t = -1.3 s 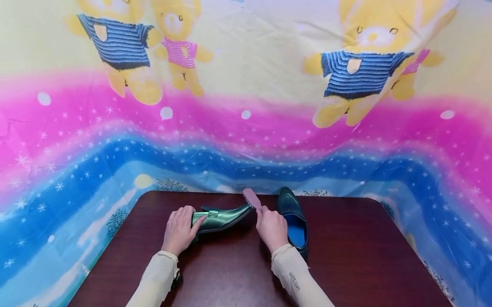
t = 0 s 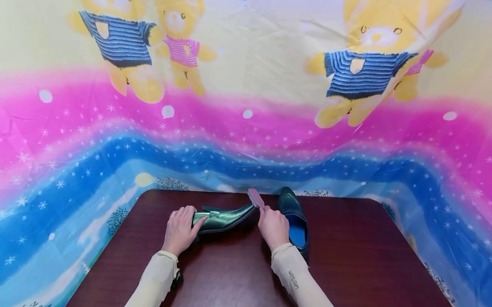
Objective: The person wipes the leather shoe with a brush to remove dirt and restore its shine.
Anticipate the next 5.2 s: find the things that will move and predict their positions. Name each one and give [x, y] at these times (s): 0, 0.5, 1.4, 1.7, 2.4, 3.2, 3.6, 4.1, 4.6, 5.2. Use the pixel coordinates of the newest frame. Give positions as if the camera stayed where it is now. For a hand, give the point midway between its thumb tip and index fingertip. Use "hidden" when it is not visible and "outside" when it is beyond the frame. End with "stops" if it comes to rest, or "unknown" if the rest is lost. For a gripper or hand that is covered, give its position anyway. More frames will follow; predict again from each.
pink shoe brush: [258, 201] [249, 208] [241, 223] [252, 219] [240, 221] [253, 217] [255, 215] [238, 223] [253, 217] [234, 220]
left hand: [203, 218] [205, 229] [214, 227] stops
right hand: [264, 213] [258, 223] [249, 239] [260, 232] [249, 235] [259, 231] [260, 227] [245, 238] [260, 231] [242, 234]

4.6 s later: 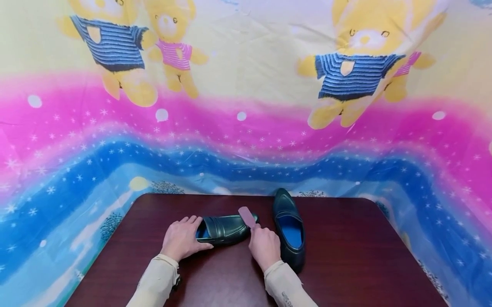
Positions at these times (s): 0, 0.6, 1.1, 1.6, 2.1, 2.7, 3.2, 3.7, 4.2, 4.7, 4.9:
pink shoe brush: [248, 218] [229, 222] [247, 219] [256, 215] [248, 213] [226, 215] [242, 214] [252, 213] [225, 217] [239, 215] [248, 214]
left hand: [208, 233] [208, 233] [209, 234] [209, 233] [196, 223] [184, 226] stops
right hand: [256, 232] [238, 236] [254, 233] [261, 230] [254, 228] [232, 222] [247, 222] [256, 223] [234, 226] [246, 226] [254, 225]

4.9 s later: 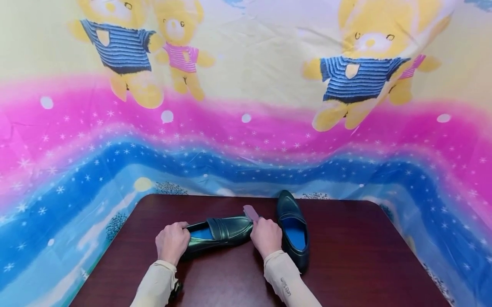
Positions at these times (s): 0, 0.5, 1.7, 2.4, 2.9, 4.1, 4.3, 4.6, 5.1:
dark green leather loafer: [214, 234] [213, 234] [214, 234] [214, 234] [213, 234] [219, 217] [218, 222] stops
pink shoe brush: [252, 215] [247, 211] [248, 215] [230, 218] [248, 216] [249, 201] [243, 204] stops
left hand: [187, 229] [188, 229] [188, 229] [188, 229] [187, 229] [202, 225] [204, 236] [190, 231] [193, 235]
right hand: [258, 226] [254, 223] [254, 227] [238, 230] [254, 228] [257, 218] [253, 220] stops

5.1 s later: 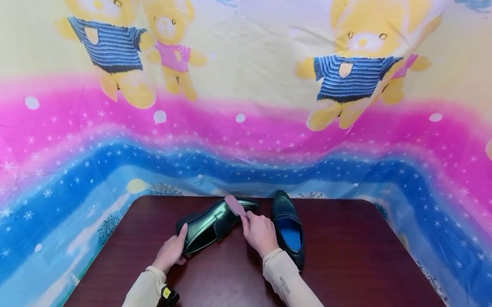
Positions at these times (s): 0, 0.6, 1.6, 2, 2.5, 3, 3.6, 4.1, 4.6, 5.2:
pink shoe brush: [236, 207] [236, 207] [225, 211] [226, 212] [207, 223] [197, 229] [223, 217] [203, 226] [223, 216] [206, 226]
left hand: [187, 237] [185, 227] [193, 227] [195, 224] [193, 224] stops
right hand: [245, 221] [245, 219] [237, 225] [238, 228] [222, 239] [211, 246] [233, 233] [218, 242] [232, 233] [219, 240]

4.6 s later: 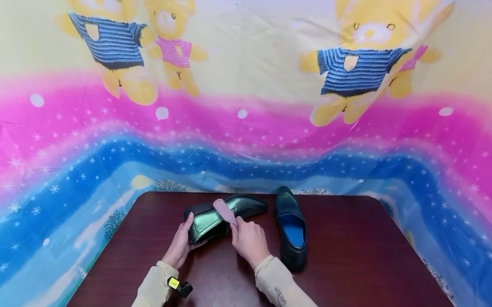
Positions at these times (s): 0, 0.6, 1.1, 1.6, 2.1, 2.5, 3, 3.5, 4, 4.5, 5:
pink shoe brush: [225, 212] [208, 222] [213, 219] [225, 212] [207, 223] [224, 215] [219, 217] [235, 207] [230, 206] [224, 212] [244, 203]
left hand: [194, 218] [194, 220] [195, 219] [195, 219] [194, 220] [199, 220] [203, 224] stops
right hand: [235, 229] [222, 236] [226, 234] [233, 228] [222, 238] [234, 231] [232, 230] [245, 222] [241, 223] [236, 225] [251, 218]

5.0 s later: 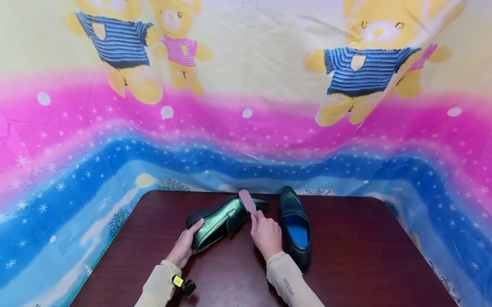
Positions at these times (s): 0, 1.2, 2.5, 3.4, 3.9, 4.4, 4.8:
pink shoe brush: [248, 203] [245, 202] [243, 200] [262, 204] [235, 202] [256, 202] [243, 201]
right hand: [255, 218] [252, 218] [250, 217] [263, 217] [243, 219] [259, 217] [249, 217]

